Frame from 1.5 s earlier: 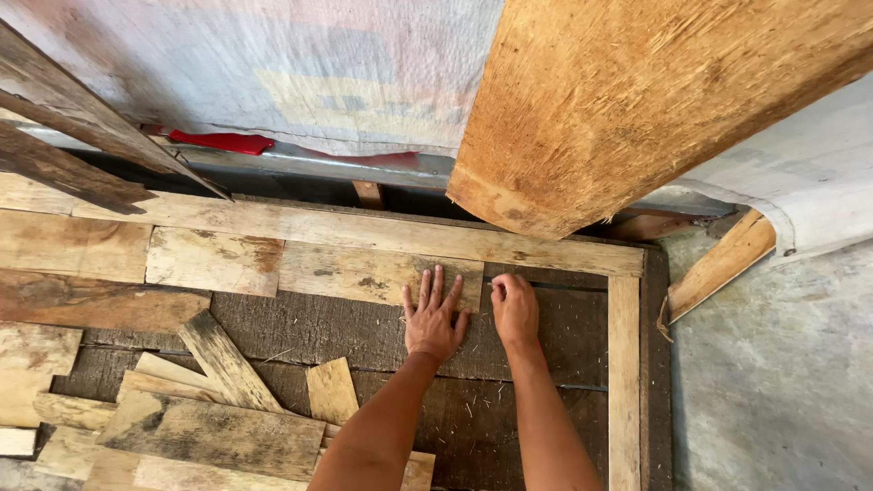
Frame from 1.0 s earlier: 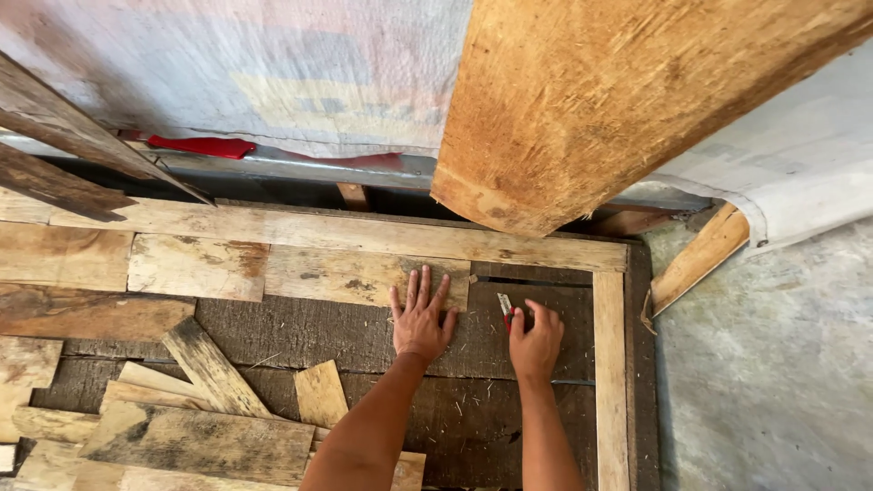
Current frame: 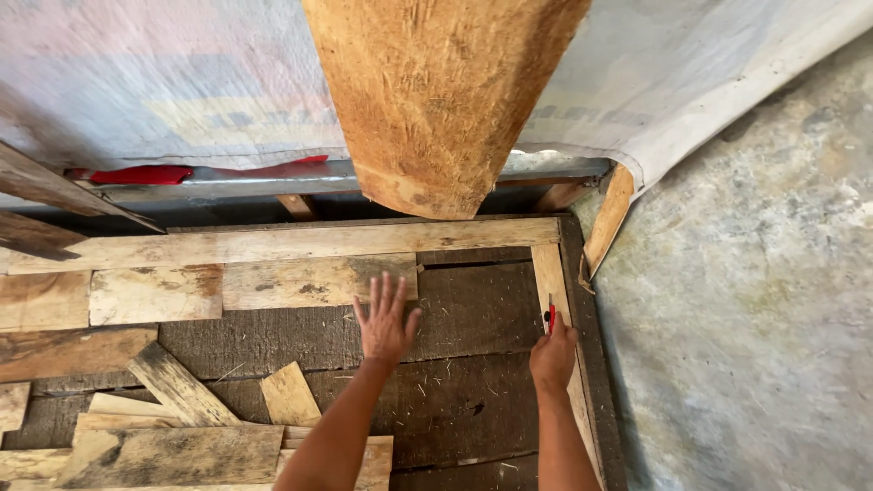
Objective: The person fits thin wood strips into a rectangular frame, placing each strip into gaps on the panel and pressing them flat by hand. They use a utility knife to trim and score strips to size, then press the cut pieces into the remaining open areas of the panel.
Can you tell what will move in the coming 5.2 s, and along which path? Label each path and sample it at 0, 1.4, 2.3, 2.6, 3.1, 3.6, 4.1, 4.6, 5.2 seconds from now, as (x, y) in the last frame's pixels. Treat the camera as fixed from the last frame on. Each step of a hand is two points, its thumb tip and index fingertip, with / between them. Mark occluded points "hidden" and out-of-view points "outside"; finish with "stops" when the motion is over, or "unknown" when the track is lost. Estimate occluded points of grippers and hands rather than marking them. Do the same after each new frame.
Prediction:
red utility knife: (551, 318) (549, 319) (552, 287) (546, 267) (541, 242) (548, 270) (544, 268) (550, 264) (526, 234)
left hand: (418, 309)/(401, 277) (495, 298)/(486, 272) (518, 280)/(515, 245) stops
right hand: (547, 335)/(561, 311) (544, 335)/(558, 313) (551, 303)/(561, 283) (543, 283)/(555, 263) (535, 261)/(549, 237) (541, 287)/(559, 264) (538, 288)/(555, 265) (543, 277)/(555, 260) (524, 250)/(532, 241)

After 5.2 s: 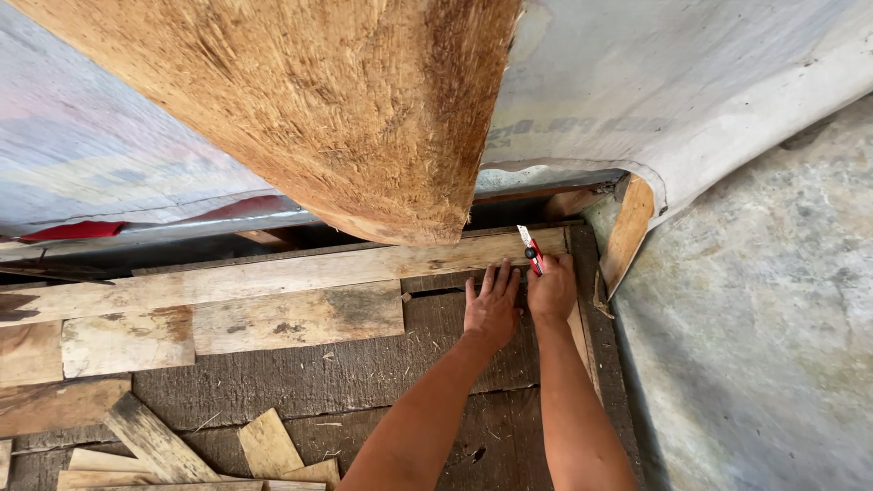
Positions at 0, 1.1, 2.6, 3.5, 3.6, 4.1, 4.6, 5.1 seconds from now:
red utility knife: (532, 252) (545, 279) (525, 266) (537, 283) (534, 283) (532, 280) (526, 286) (481, 290)
left hand: (520, 312)/(515, 269) (517, 316)/(512, 265) (504, 312)/(501, 278) (505, 308)/(506, 287) (501, 307)/(507, 282) (471, 333)/(470, 320) (407, 312)/(403, 298) (421, 311)/(427, 300)
right hand: (530, 271)/(539, 261) (534, 292)/(539, 293) (512, 280)/(518, 282) (527, 297)/(539, 302) (526, 302)/(535, 301) (525, 298)/(537, 296) (521, 306)/(532, 300) (483, 307)/(493, 297)

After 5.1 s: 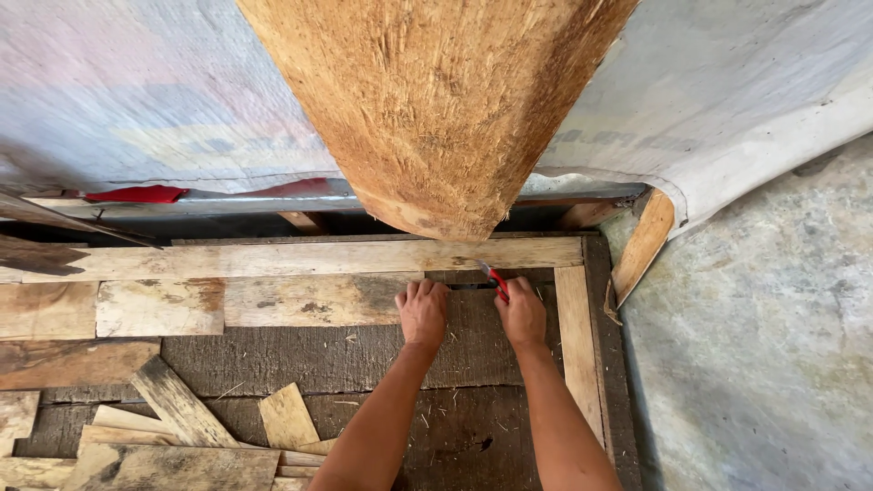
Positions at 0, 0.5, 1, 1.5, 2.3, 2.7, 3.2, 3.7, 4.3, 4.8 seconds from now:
red utility knife: (496, 281) (498, 293) (477, 365) (458, 396) (418, 421) (359, 451) (353, 468) (364, 449) (392, 426) (371, 457)
long narrow pale wood strip: hidden hidden outside outside outside outside outside outside (230, 426) outside
wide gray-stained wood strip: (175, 468) (175, 468) (175, 468) (175, 468) (175, 468) (175, 468) (175, 468) (175, 468) outside outside
left hand: (438, 297)/(443, 288) (453, 319)/(454, 307) (443, 397)/(444, 381) (433, 435)/(427, 412) (357, 464)/(357, 442) outside/(295, 453) outside/(280, 458) outside/(287, 481) outside outside/(299, 480)
right hand: (497, 297)/(507, 289) (493, 304)/(502, 293) (468, 375)/(478, 364) (450, 408)/(462, 398) (409, 434)/(420, 423) (352, 477)/(367, 450) outside/(362, 468) (367, 471)/(374, 453) (386, 440)/(387, 428) (370, 469)/(364, 462)

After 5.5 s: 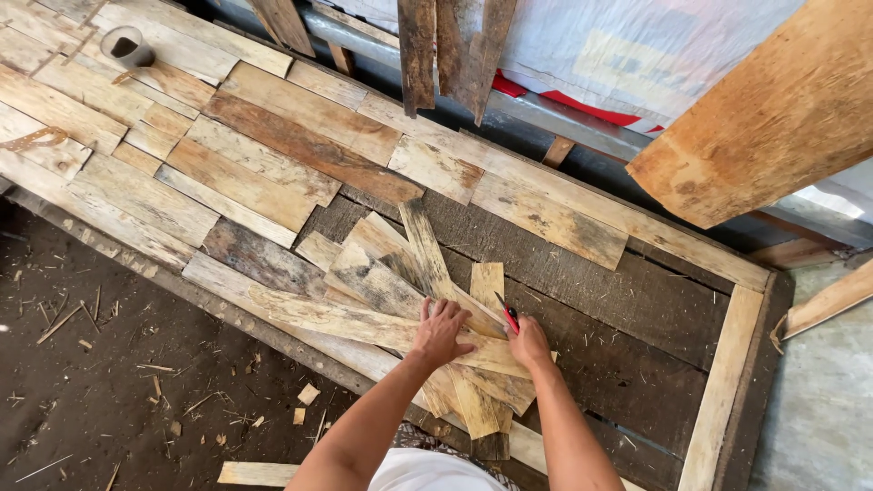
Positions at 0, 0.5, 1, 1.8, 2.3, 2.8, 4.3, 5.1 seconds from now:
red utility knife: (509, 316) (510, 326) (514, 317) (475, 286) (480, 290) (479, 292) (510, 295) (509, 302)
narrow dark-streaked wood strip: (424, 248) (424, 248) (424, 248) (419, 232) (408, 233) (404, 240) (399, 229) (393, 224)
left hand: (476, 351)/(468, 313) (480, 338)/(470, 315) (469, 327)/(461, 308) (442, 278)/(455, 260) (439, 282)/(439, 260) (439, 282)/(437, 258) (429, 282)/(433, 263) (427, 284)/(431, 265)
right hand: (506, 329)/(508, 326) (510, 334)/(510, 321) (516, 328)/(517, 321) (467, 291)/(477, 290) (471, 295)/(477, 292) (471, 295)/(478, 292) (489, 303)/(523, 301) (491, 309)/(508, 311)

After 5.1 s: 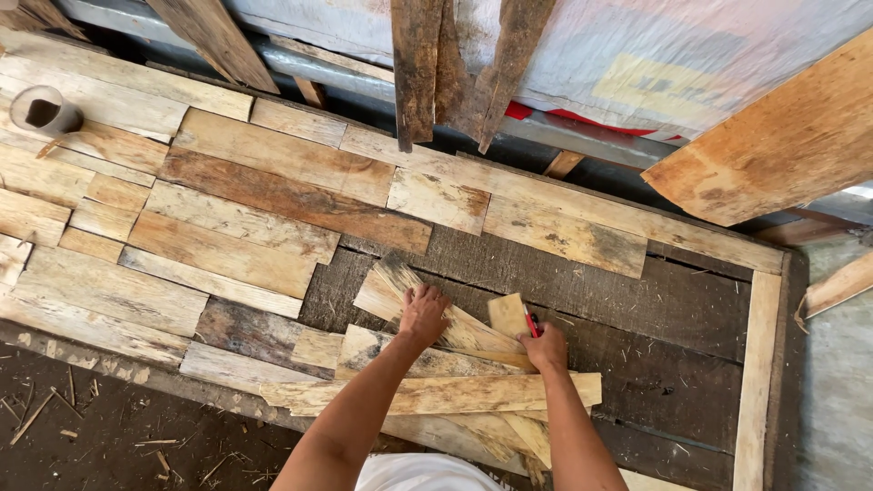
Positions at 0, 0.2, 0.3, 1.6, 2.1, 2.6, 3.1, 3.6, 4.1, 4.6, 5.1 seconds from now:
red utility knife: (532, 323) (526, 319) (524, 319) (526, 325) (530, 317) (539, 291) (553, 297) (579, 304) (590, 320) (577, 316) (573, 316)
yellowish wood strip with one dark end: (513, 323) (505, 321) (505, 322) (503, 331) (509, 328) (520, 310) (506, 292) (481, 280) (468, 275) (471, 274) (464, 265)
left hand: (449, 324)/(448, 301) (449, 323)/(449, 301) (448, 321)/(450, 301) (486, 318)/(483, 304) (492, 316)/(483, 289) (505, 317)/(490, 305) (478, 269)/(479, 277) (420, 256)/(424, 265) (398, 262)/(402, 267) (402, 257)/(402, 263) (404, 258)/(397, 262)
right hand: (516, 334)/(532, 331) (510, 330)/(524, 331) (508, 330)/(528, 327) (514, 332)/(526, 335) (521, 328)/(531, 322) (529, 299)/(540, 292) (552, 308)/(561, 305) (571, 311)/(578, 308) (575, 319)/(580, 317) (561, 316)/(564, 312) (564, 322)/(568, 317)

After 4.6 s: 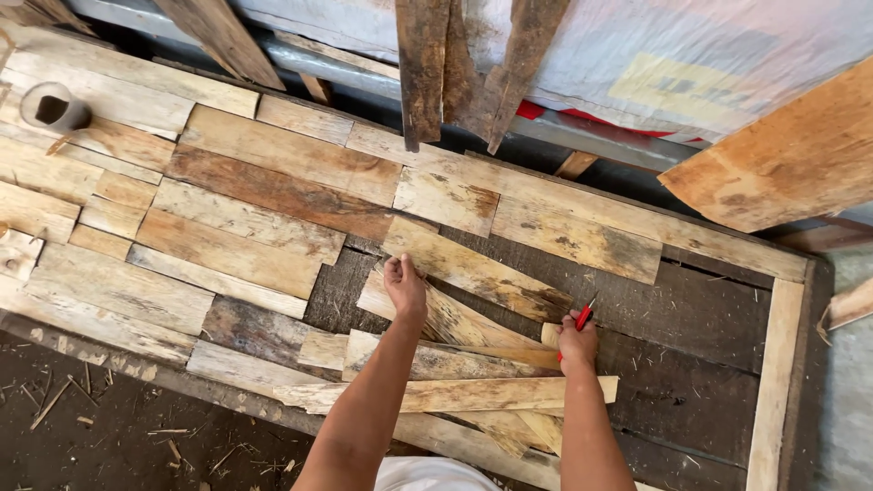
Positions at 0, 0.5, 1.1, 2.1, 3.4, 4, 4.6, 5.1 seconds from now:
red utility knife: (584, 316) (579, 316) (595, 317) (622, 317) (618, 307) (609, 301) (456, 275) (428, 265)
yellowish wood strip with one dark end: (476, 273) (468, 263) (495, 273) (529, 270) (530, 266) (526, 263) (515, 264) (514, 266)
left hand: (405, 254)/(406, 260) (408, 255)/(401, 259) (429, 265)/(425, 270) (472, 298)/(472, 265) (473, 298)/(475, 265) (455, 269)/(456, 251) (438, 234)/(431, 231) (439, 237)/(432, 230)
right hand: (567, 316)/(571, 312) (569, 322)/(574, 316) (578, 309)/(582, 310) (606, 308)/(610, 310) (601, 301)/(612, 300) (596, 295)/(598, 301) (448, 281)/(450, 287) (427, 281)/(436, 267)

